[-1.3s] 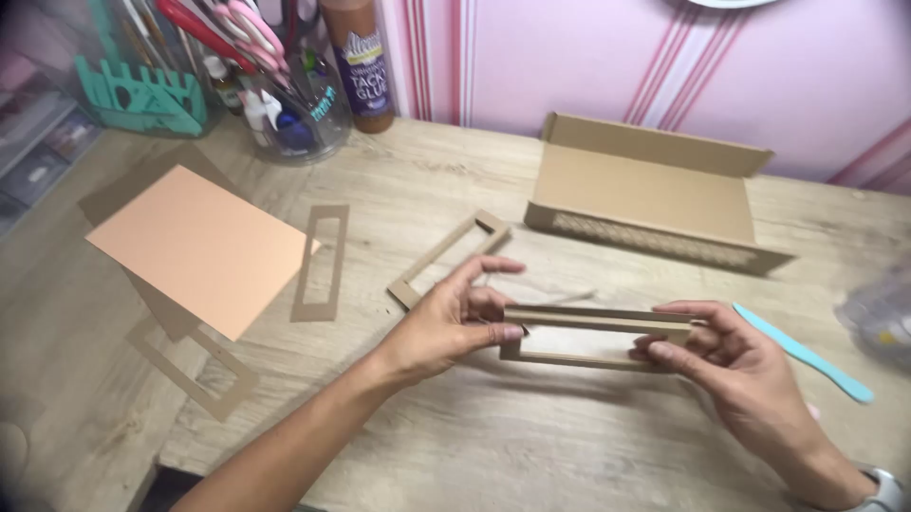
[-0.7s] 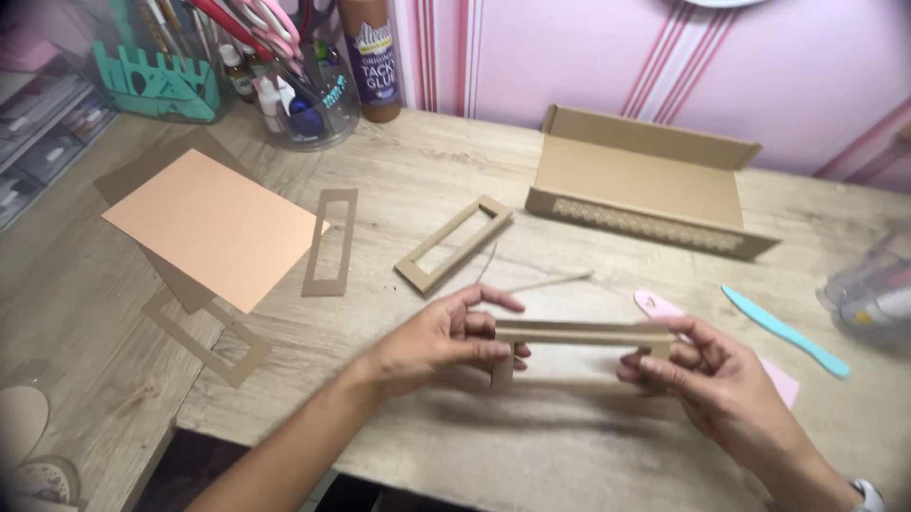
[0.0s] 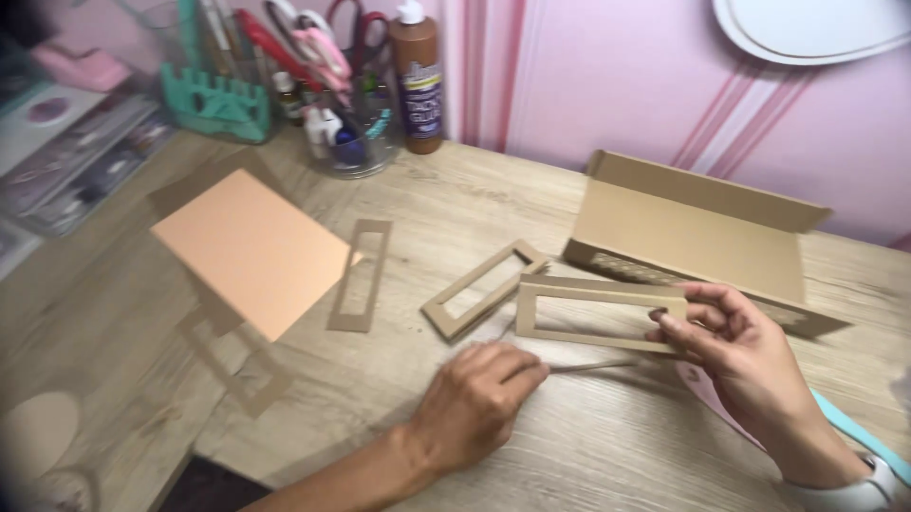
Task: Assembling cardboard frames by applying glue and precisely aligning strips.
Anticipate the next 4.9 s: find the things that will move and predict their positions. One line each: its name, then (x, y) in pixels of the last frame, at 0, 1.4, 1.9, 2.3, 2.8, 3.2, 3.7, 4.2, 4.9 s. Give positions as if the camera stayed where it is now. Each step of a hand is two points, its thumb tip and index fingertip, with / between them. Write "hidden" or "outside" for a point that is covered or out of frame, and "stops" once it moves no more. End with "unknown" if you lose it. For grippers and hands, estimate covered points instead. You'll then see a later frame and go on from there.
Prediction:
folded cardboard frame with two windows: (601, 313) (585, 440) (593, 451) (552, 412) (652, 422) (655, 421) (637, 419) (609, 475) (604, 470)
left hand: (520, 379)/(546, 371) (505, 321)/(500, 270) (533, 480)/(534, 449) (542, 411)/(551, 405) (586, 377)/(582, 377) (579, 374)/(610, 386) (573, 375)/(577, 371) (564, 488)/(557, 399) (571, 466)/(576, 372)
right hand: (670, 325)/(678, 295) (608, 457)/(605, 447) (663, 484)/(650, 446) outside/(665, 406) (726, 437)/(737, 393) (726, 438)/(740, 387) (708, 441)/(761, 359) outside/(691, 447) (653, 502)/(654, 420)

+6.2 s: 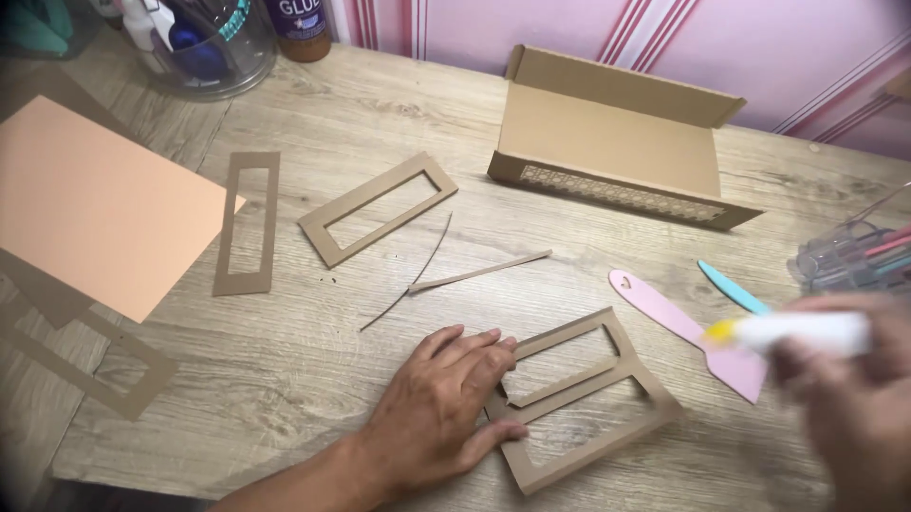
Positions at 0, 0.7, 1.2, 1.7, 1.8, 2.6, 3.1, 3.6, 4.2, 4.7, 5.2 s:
folded cardboard frame with two windows: (576, 395) (570, 397) (572, 393) (561, 396) (559, 400) (562, 398) (566, 383) (562, 373) stops
small white glue bottle with yellow tip: (791, 334) (661, 354) (640, 363) (604, 356) (610, 352) (625, 348) (589, 379) (551, 383) (552, 383) (568, 368) (571, 349)
left hand: (528, 434)/(515, 363) (505, 428)/(499, 385) (523, 437)/(507, 387) (473, 403)/(489, 409) (468, 409)/(484, 417) (497, 431)/(495, 394) (515, 452)/(543, 421) (516, 447)/(547, 410) (516, 448)/(547, 408) (522, 451)/(549, 410) (534, 448)/(550, 413)
right hand: (787, 333)/(802, 312) (672, 372)/(683, 345) (634, 382)/(632, 343) (614, 378)/(607, 347) (622, 368)/(611, 343) (643, 359)/(629, 339) (581, 397)/(587, 368) (544, 397)/(543, 366) (539, 406)/(544, 368) (557, 394)/(563, 354) (560, 369)/(562, 335)

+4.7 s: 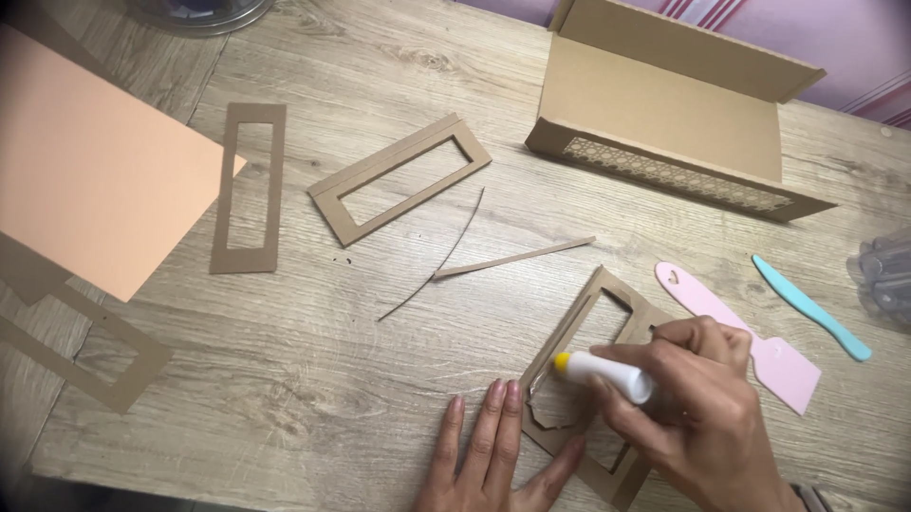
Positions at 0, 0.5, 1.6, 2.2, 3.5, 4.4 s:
small white glue bottle with yellow tip: (605, 375) (612, 356) (634, 320) (641, 309) (668, 288) (666, 285)
left hand: (555, 470)/(589, 428) (566, 464)/(588, 431) (569, 462)/(586, 432) (574, 461)/(585, 431) stops
right hand: (594, 406)/(602, 361) (600, 380)/(604, 341) (630, 344)/(635, 308) (634, 323)/(643, 288) (645, 300)/(660, 282) (645, 297)/(653, 274)

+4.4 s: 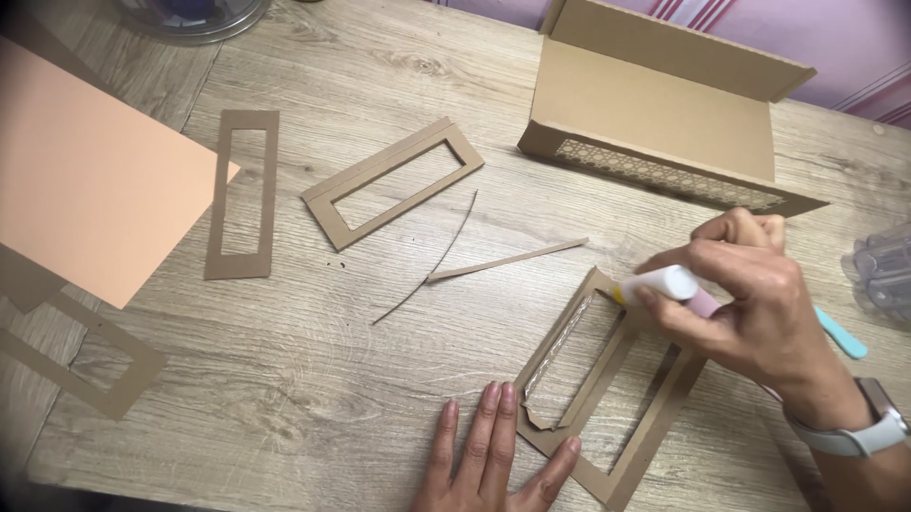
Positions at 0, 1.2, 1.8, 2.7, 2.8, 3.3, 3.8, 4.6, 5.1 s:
small white glue bottle with yellow tip: (656, 286) (669, 328) (668, 347) (640, 395) (637, 412) (630, 419) (613, 446) (638, 409) (627, 423)
left hand: (570, 466)/(580, 432) outside/(580, 439) outside/(580, 440) outside/(580, 440) outside/(580, 440) outside/(580, 439) outside/(580, 437) outside/(579, 439) outside/(580, 439)
right hand: (636, 299)/(644, 275) (657, 333)/(675, 315) (653, 351)/(676, 337) (629, 400)/(636, 369) (620, 416)/(621, 382) (610, 438)/(613, 398) (607, 449)/(608, 405) (623, 418)/(633, 384) (613, 433)/(619, 391)

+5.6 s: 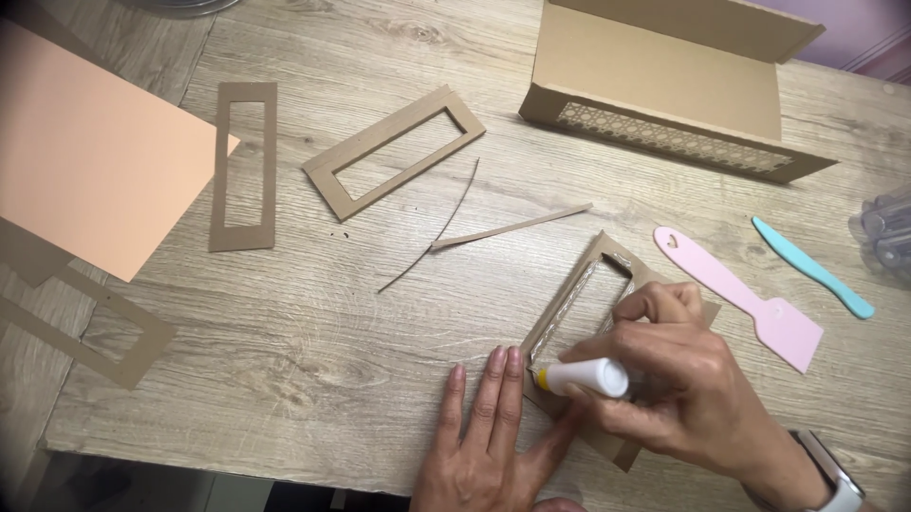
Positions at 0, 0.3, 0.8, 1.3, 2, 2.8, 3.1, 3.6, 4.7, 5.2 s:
folded cardboard frame with two windows: (612, 348) (611, 349) (612, 349) (616, 351) (624, 362) (605, 358) (590, 349) (584, 347) (571, 334) (568, 338)
small white glue bottle with yellow tip: (584, 377) (577, 379) (575, 378) (589, 374) outside outside stops
left hand: outside/(587, 395) (591, 508)/(586, 397) (589, 509)/(588, 398) (590, 509)/(591, 399) (588, 496)/(587, 391) (510, 371)/(524, 306) (483, 382)/(517, 304) (531, 401)/(514, 298) (541, 383)/(531, 372) (543, 377)/(529, 372)
right hand: (577, 401)/(563, 365) (569, 397)/(556, 363) (566, 394)/(557, 366) (586, 388)/(580, 358) outside (722, 368)/(704, 350) (694, 336)/(684, 317) (670, 321)/(666, 307) (625, 377)/(608, 358) (620, 373)/(609, 366)

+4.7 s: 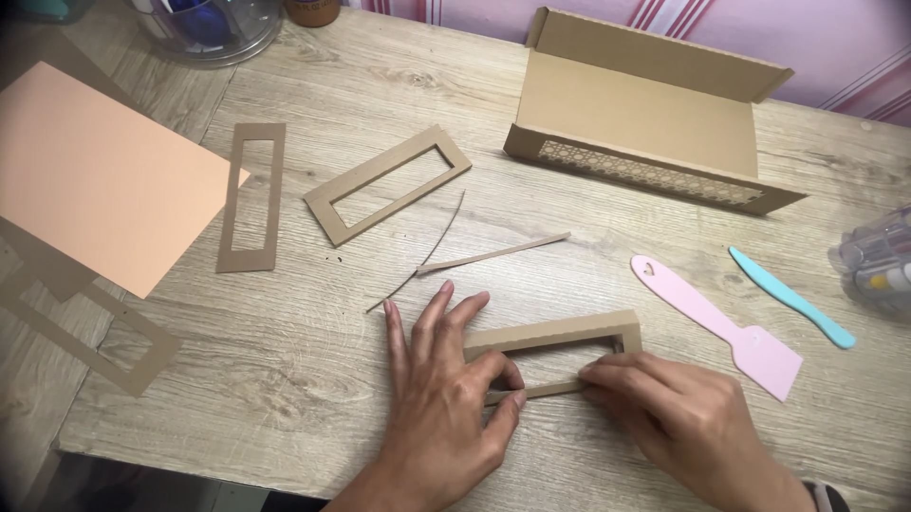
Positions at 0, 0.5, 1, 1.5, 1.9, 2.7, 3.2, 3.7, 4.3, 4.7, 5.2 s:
left hand: (521, 402)/(514, 392) (523, 396)/(511, 391) (532, 399)/(534, 401) (532, 405)/(545, 397) (527, 405)/(535, 398) (524, 409)/(531, 407) stops
right hand: (601, 398)/(585, 379) (597, 394)/(586, 387) (603, 400)/(579, 384) (591, 422)/(556, 393) (610, 411)/(575, 396) (614, 426)/(575, 401) (629, 417)/(587, 395) (640, 406)/(613, 395) (636, 407)/(602, 397) (594, 425)/(562, 400) (633, 410)/(603, 396)

